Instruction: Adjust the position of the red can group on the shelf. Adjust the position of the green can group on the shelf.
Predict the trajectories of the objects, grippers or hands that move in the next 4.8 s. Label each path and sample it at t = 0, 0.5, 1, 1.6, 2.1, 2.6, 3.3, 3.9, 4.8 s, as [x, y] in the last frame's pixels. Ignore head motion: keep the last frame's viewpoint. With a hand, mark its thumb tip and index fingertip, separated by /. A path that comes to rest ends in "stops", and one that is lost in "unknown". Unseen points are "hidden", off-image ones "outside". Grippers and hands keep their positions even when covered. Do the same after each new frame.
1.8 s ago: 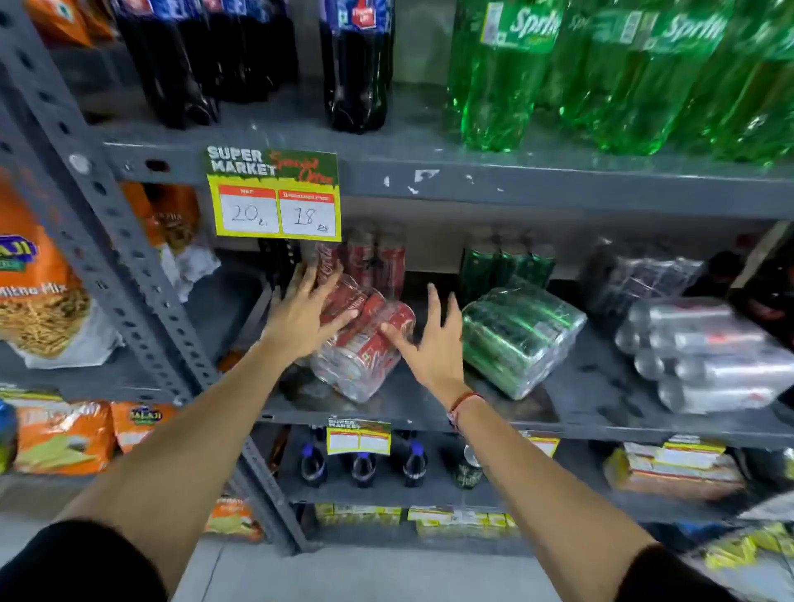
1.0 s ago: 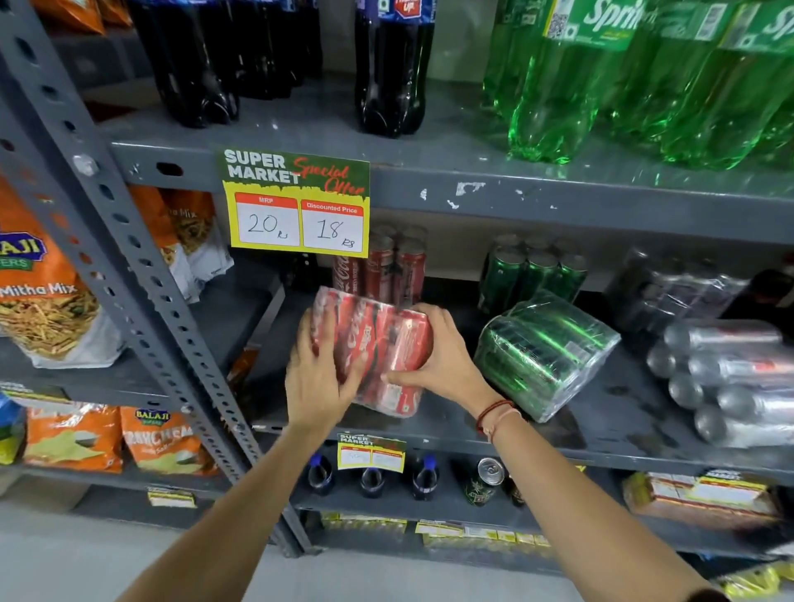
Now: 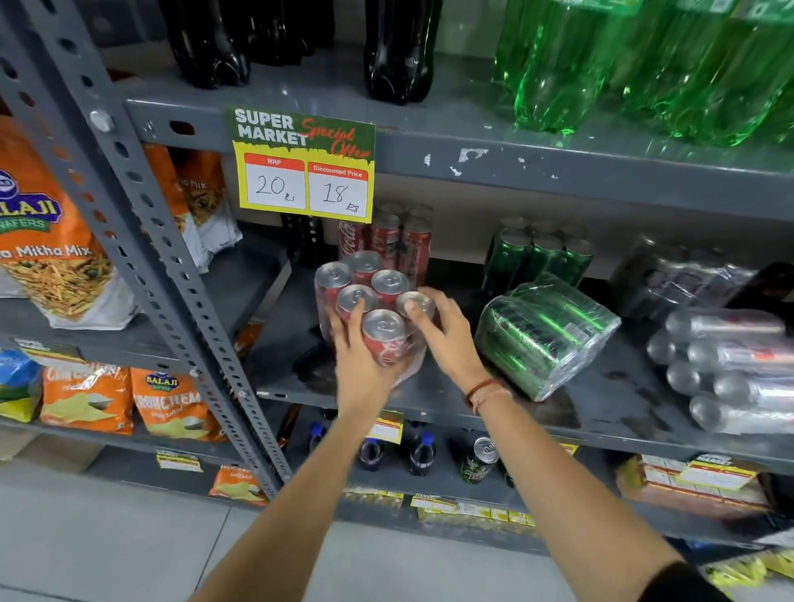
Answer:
green can six-pack: [546, 336] [546, 336] [546, 336] [546, 336] [548, 336] [556, 336] [595, 334] [608, 334] [630, 331]
left hand: [421, 355]/[359, 298] [360, 355]/[312, 285] [359, 345]/[328, 286] [343, 337]/[330, 272] [557, 340]/[487, 300] [583, 338]/[502, 292] [553, 386]/[551, 308] [670, 381]/[580, 313] [611, 377]/[540, 293]
right hand: [407, 306]/[411, 295] [381, 306]/[404, 285] [381, 315]/[406, 279] [389, 343]/[409, 293] [558, 319]/[587, 291] [555, 317]/[560, 283] [585, 361]/[652, 329] [593, 305]/[588, 278] [613, 311]/[626, 291]

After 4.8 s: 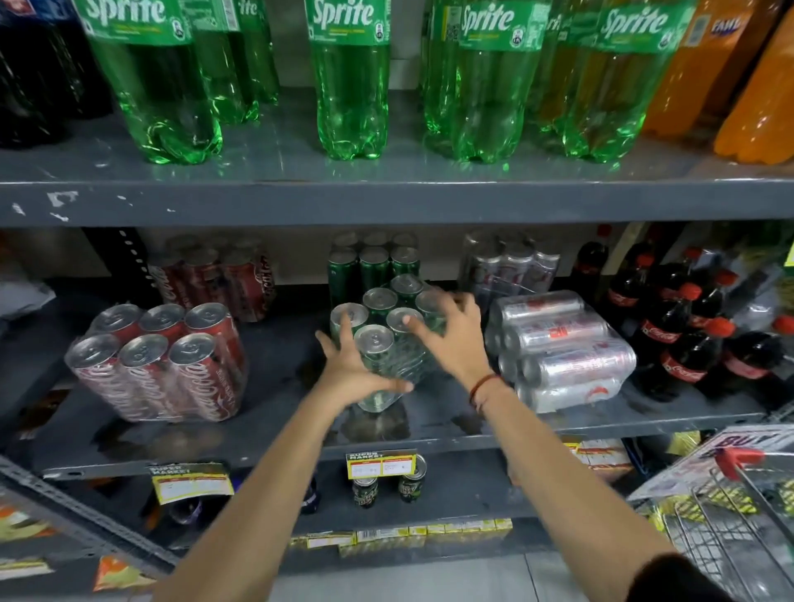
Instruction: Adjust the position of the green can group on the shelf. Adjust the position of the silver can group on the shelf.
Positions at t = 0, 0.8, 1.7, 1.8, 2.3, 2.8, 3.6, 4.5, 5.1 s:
green can six-pack: [390, 338] [378, 353] [365, 349] stops
silver Diet Coke can six-pack: [560, 350] [560, 350] [550, 354] [547, 355] [530, 346] [527, 336] [538, 337] [536, 335] [553, 364]
left hand: [409, 381]/[346, 308] [349, 385]/[348, 307] [572, 363]/[553, 296] [571, 364]/[551, 295] [568, 389]/[498, 310] [591, 392]/[509, 314] [491, 346]/[526, 288] [533, 362]/[508, 282] [546, 397]/[528, 310]
right hand: [406, 316]/[427, 293] [391, 346]/[426, 314] [575, 334]/[621, 349] [576, 335]/[617, 347] [562, 349]/[588, 314] [597, 319]/[610, 296] [535, 361]/[555, 333] [559, 357]/[568, 288] [587, 391]/[594, 317]

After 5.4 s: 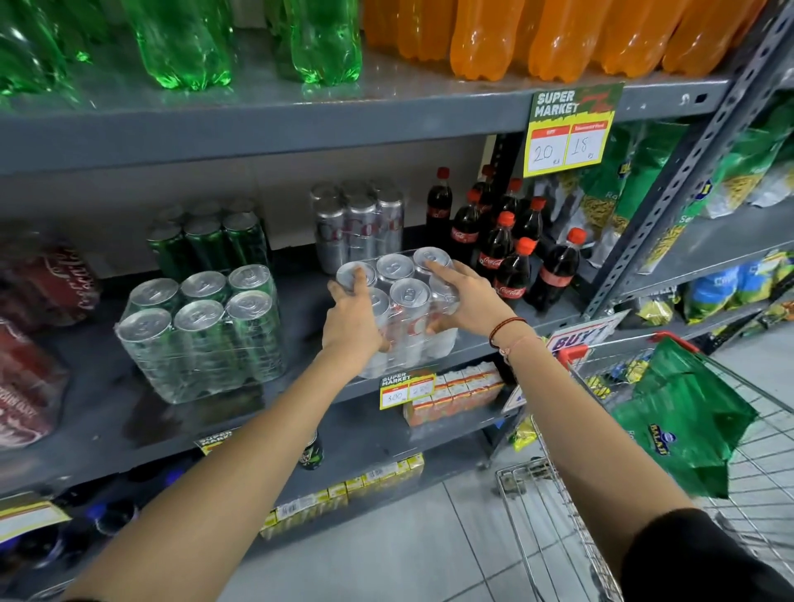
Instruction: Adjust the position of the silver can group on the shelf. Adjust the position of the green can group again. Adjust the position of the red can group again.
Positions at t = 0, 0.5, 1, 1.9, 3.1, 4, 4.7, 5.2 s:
red Coca-Cola can six-pack: [25, 387] [25, 387] [25, 387] [25, 387] [25, 387] [57, 371] [47, 393] [32, 394]
green can six-pack: [203, 333] [203, 333] [203, 333] [220, 341] [195, 363] [211, 358] stops
silver Diet Coke can six-pack: [399, 313] [399, 308] [398, 308] [424, 301] stops
left hand: [388, 344]/[361, 264] [387, 342]/[359, 262] [359, 337]/[327, 255] [194, 377]/[143, 300] [97, 378]/[32, 303] outside outside outside
right hand: [426, 331]/[425, 260] [423, 328]/[424, 258] [403, 324]/[419, 248] [228, 365]/[237, 283] [143, 339]/[187, 254] outside outside outside

